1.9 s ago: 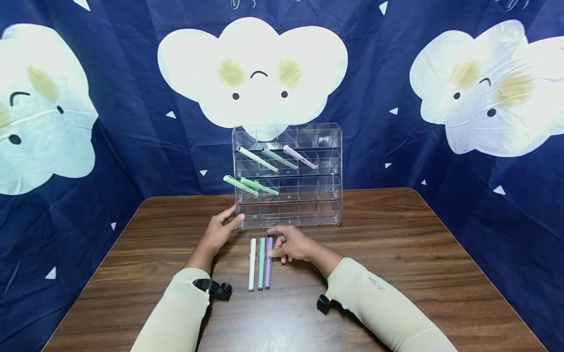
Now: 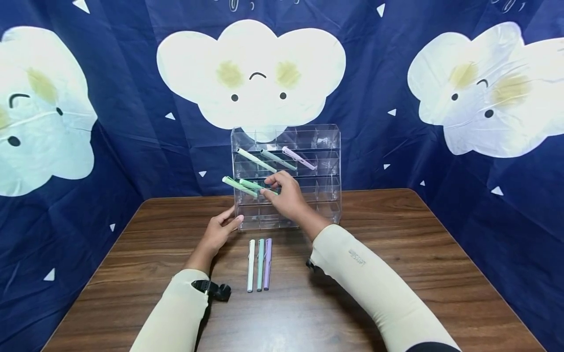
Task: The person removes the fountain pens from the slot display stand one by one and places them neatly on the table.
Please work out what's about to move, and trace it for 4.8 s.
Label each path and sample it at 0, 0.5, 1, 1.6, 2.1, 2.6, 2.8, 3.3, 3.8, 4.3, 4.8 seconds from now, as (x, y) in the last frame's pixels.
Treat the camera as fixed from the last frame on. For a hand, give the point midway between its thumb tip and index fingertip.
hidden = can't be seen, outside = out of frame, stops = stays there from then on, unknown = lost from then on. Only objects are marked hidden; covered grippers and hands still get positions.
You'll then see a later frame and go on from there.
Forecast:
bright green fountain pen: (258, 188) (258, 188) (258, 188) (257, 188) (258, 185) (258, 176) (257, 172) (255, 167) (260, 190) (270, 214) (273, 224)
right hand: (256, 188) (251, 185) (247, 186) (244, 186) (247, 184) (247, 174) (247, 169) (245, 165) (253, 178) (262, 195) (263, 205)

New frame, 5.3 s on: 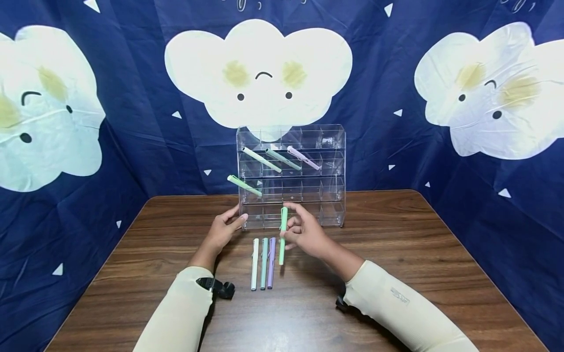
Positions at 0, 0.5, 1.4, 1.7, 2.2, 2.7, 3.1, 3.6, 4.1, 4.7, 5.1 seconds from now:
bright green fountain pen: (283, 236) (284, 251) (283, 260) (282, 262) stops
right hand: (273, 220) (275, 236) (272, 246) (271, 248) (271, 247) (271, 247) (271, 246) (273, 243) (268, 236) (252, 207) (244, 188)

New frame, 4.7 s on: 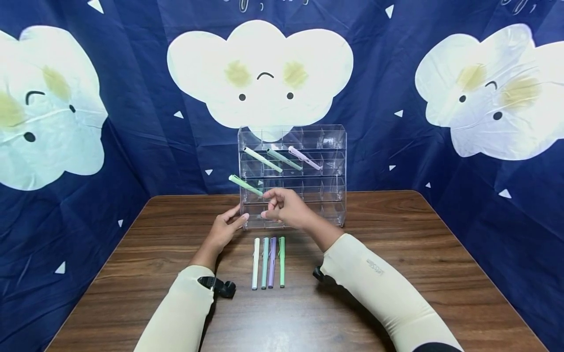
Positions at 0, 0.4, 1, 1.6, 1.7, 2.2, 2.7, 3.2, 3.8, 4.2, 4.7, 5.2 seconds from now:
light green fountain pen: (246, 185) (246, 185) (246, 185) (246, 185) (246, 185) (246, 185) (246, 186) (249, 184) (250, 171) (250, 165) (259, 171) (273, 193)
right hand: (254, 207) (245, 188) (241, 179) (234, 182) (234, 182) (234, 183) (234, 186) (235, 182) (238, 163) (244, 151) (254, 153) (266, 177)

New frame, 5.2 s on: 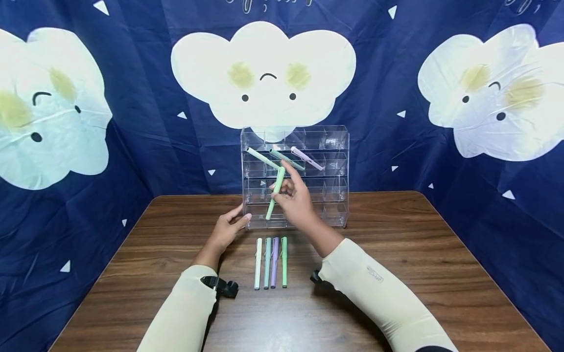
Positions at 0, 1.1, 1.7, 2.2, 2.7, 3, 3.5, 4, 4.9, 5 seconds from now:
light green fountain pen: (275, 193) (295, 237) (294, 254) (294, 260) stops
right hand: (269, 177) (286, 222) (285, 239) (284, 245) (282, 248) (282, 248) (282, 248) (282, 247) (288, 242) (290, 241)

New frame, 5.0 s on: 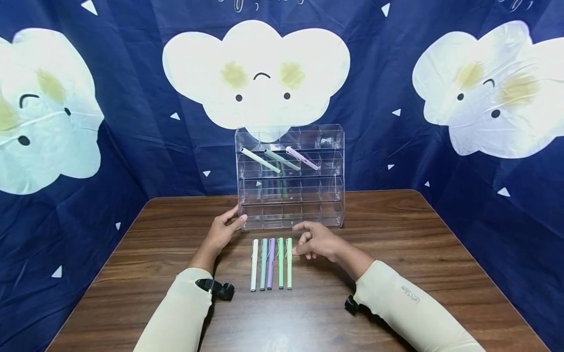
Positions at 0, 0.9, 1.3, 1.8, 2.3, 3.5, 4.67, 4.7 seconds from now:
pale pink fountain pen: (302, 158) (302, 158) (302, 158) (302, 158) (302, 158) (302, 158) (305, 144) (304, 144)
right hand: (286, 242) (291, 210) (294, 192) (296, 168) (297, 153) (290, 158) (293, 138) (294, 136)

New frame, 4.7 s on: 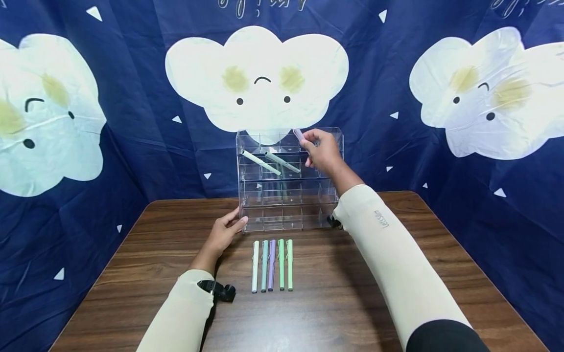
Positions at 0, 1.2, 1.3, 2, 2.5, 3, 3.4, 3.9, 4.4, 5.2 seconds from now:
pale pink fountain pen: (304, 146) (305, 161) (305, 164) (309, 201) (303, 226) (302, 241) (302, 250) (301, 261) stops
right hand: (294, 139) (296, 158) (296, 162) (298, 182) (294, 211) (292, 228) (291, 237) (289, 247) stops

